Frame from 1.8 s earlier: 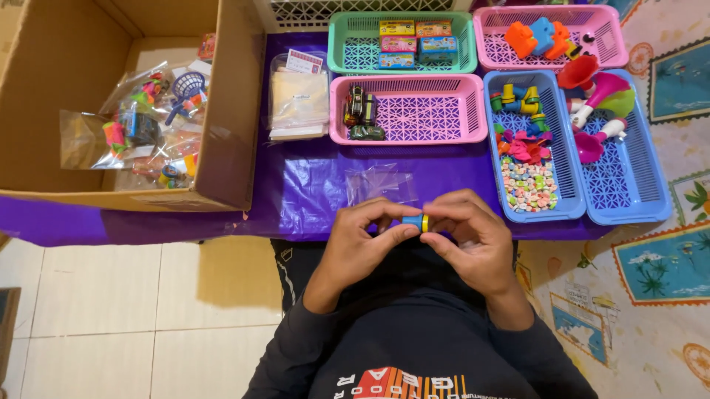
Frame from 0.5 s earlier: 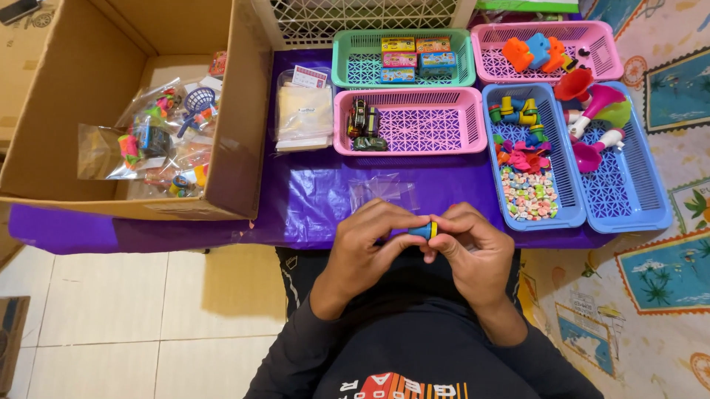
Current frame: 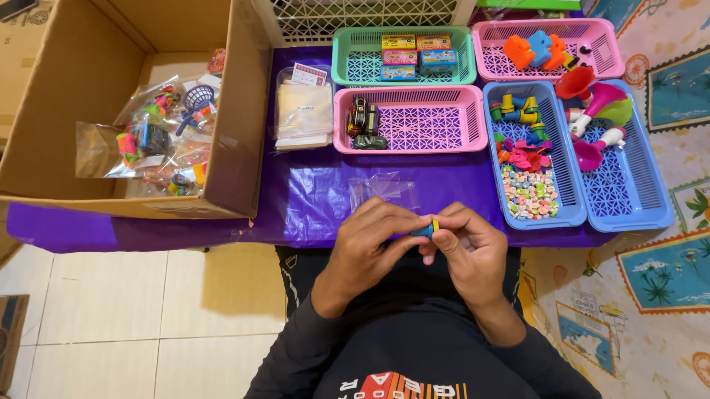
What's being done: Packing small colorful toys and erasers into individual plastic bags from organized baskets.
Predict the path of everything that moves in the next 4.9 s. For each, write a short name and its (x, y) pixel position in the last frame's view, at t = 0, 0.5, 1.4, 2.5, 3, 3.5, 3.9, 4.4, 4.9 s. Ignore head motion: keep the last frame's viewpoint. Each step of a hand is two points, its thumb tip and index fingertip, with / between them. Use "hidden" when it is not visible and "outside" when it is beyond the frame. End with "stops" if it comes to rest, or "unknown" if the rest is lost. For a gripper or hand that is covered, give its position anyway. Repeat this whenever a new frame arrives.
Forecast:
blue and yellow toy stamp: (425, 229) (419, 234) (426, 222) (424, 227) (426, 231) (427, 235) (424, 231) (421, 225) (467, 171)
left hand: (425, 236)/(427, 221) (427, 243)/(429, 222) (417, 227)/(420, 211) (417, 228)/(422, 219) (421, 234)/(423, 224) (421, 234)/(422, 226) (419, 231)/(420, 223) (415, 225)/(420, 217) (413, 223)/(422, 214)
right hand: (436, 230)/(431, 221) (431, 231)/(426, 223) (428, 233)/(432, 213) (424, 230)/(426, 215) (433, 224)/(426, 221) (433, 225)/(425, 224) (433, 221)/(424, 220) (422, 230)/(426, 215) (463, 175)/(473, 160)

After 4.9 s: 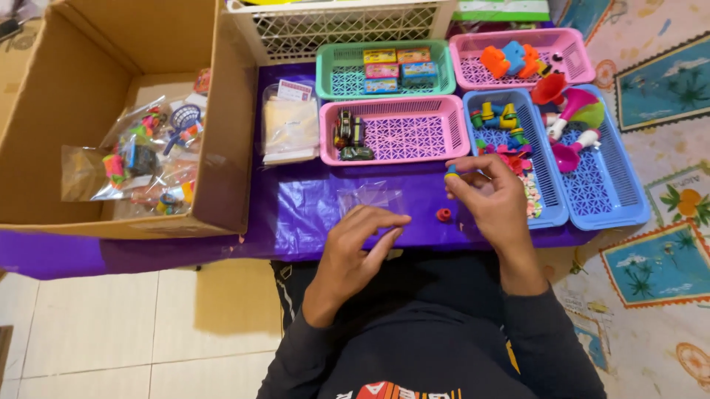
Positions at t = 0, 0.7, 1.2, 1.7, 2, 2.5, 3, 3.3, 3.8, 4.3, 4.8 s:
blue and yellow toy stamp: (451, 173) (437, 187) (429, 189) (432, 189) stops
red and green toy stamp: (444, 214) (444, 214) (444, 214) (444, 214) (444, 214) (445, 202) (435, 201) (411, 218) (412, 221) (417, 221) (408, 207)
left hand: (402, 226)/(410, 217) (404, 226)/(412, 219) (400, 224)/(408, 218) (400, 224)/(408, 218) (397, 223)/(405, 217) (397, 223)/(405, 218) (402, 221)/(407, 201) (412, 227)/(408, 204) (408, 229)/(406, 211) (414, 228)/(412, 209) (417, 219)/(407, 197)
right hand: (449, 177)/(458, 163) (428, 194)/(430, 183) (421, 198)/(428, 187) (428, 198)/(428, 186) (431, 212)/(447, 184) (437, 210)/(444, 186) (429, 210)/(434, 196) (415, 224)/(419, 210) (413, 229)/(419, 216) (421, 227)/(426, 215) (427, 212)/(426, 198)

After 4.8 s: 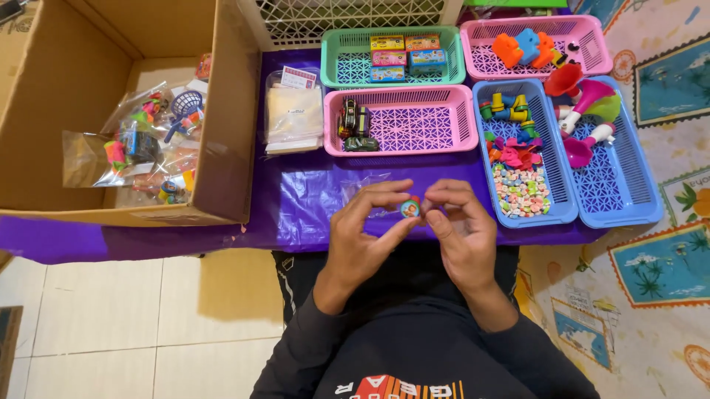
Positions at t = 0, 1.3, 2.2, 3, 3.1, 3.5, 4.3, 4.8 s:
red and green toy stamp: (410, 207) (427, 193) (384, 187) (373, 198) (374, 204) (392, 212) (390, 215) (402, 230)
small clear plastic bag: (372, 184) (381, 199) (375, 200) (376, 203) (381, 210) (400, 214) stops
left hand: (420, 219)/(411, 196) (381, 219)/(366, 169) (387, 227)/(375, 176) (392, 229)/(375, 170) (385, 219)/(377, 171) (389, 212)/(395, 184) (397, 230)/(386, 179) (387, 206)/(388, 183)
right hand: (431, 211)/(430, 197) (425, 202)/(432, 178) (388, 192)/(395, 189) (391, 200)/(388, 197) (394, 201)/(391, 198) (415, 200)/(411, 196) (427, 216)/(410, 208) (412, 232)/(411, 221)

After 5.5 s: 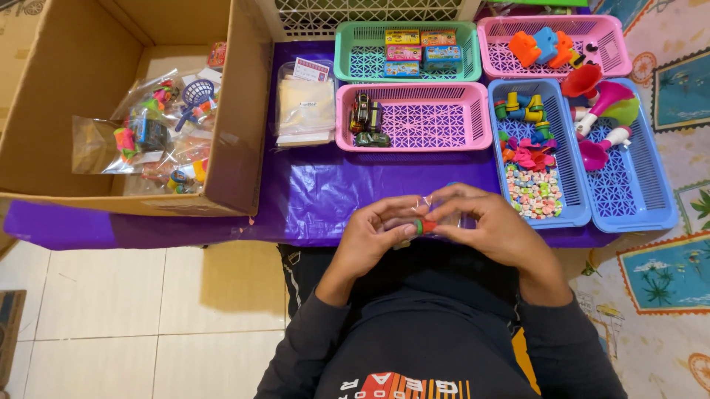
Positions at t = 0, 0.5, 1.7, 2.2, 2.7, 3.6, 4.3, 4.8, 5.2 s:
blue and yellow toy stamp: (453, 185) (453, 185) (453, 185) (453, 185) (453, 185) (453, 177) (426, 189) (409, 212) (409, 213)
red and green toy stamp: (425, 226) (424, 225) (410, 214) (404, 204) (405, 205) (379, 185) (387, 190) stops
small clear plastic bag: (428, 218) (419, 216) (419, 209) (418, 210) (422, 217) (411, 190) (416, 197) stops
left hand: (416, 231)/(417, 197) (415, 221)/(418, 204) (415, 216)/(413, 194) (415, 214)/(414, 193) (411, 212)/(419, 200) (378, 191)/(383, 178) (393, 199)/(392, 182) stops
right hand: (433, 233)/(426, 219) (434, 218)/(423, 210) (420, 254)/(420, 223) (421, 246)/(413, 217) (417, 250)/(409, 221) (456, 186)/(463, 178) (430, 201)/(439, 199) (439, 215)/(422, 211) (445, 214)/(422, 211)

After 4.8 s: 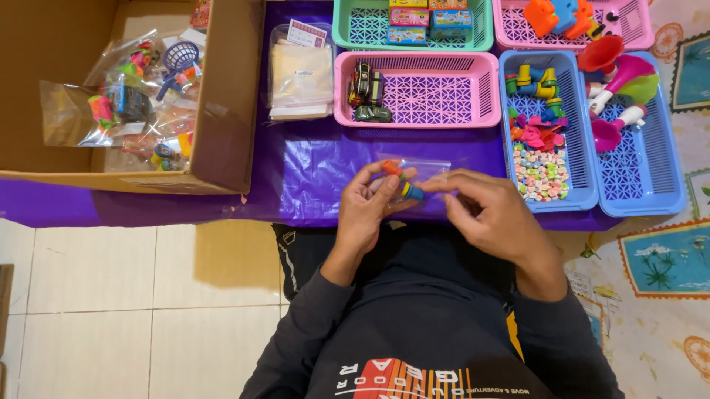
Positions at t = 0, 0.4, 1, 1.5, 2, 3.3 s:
blue and yellow toy stamp: (413, 192) (413, 192) (404, 191) (406, 192) (407, 188) (400, 176)
red and green toy stamp: (393, 168) (394, 169) (394, 168) (400, 170) (406, 168) (404, 156)
small clear plastic bag: (416, 181) (418, 180) (417, 179) (423, 179) (430, 172) (433, 169)
left hand: (396, 177)/(395, 162) (398, 175)/(395, 159) (399, 174)/(397, 158) (404, 178)/(402, 155) (404, 193)/(398, 150) (399, 188)/(393, 143)
right hand: (446, 195)/(428, 191) (451, 194)/(427, 191) (445, 201)/(422, 188) (453, 182)/(421, 186) (439, 200)/(423, 186) (426, 217)/(410, 177)

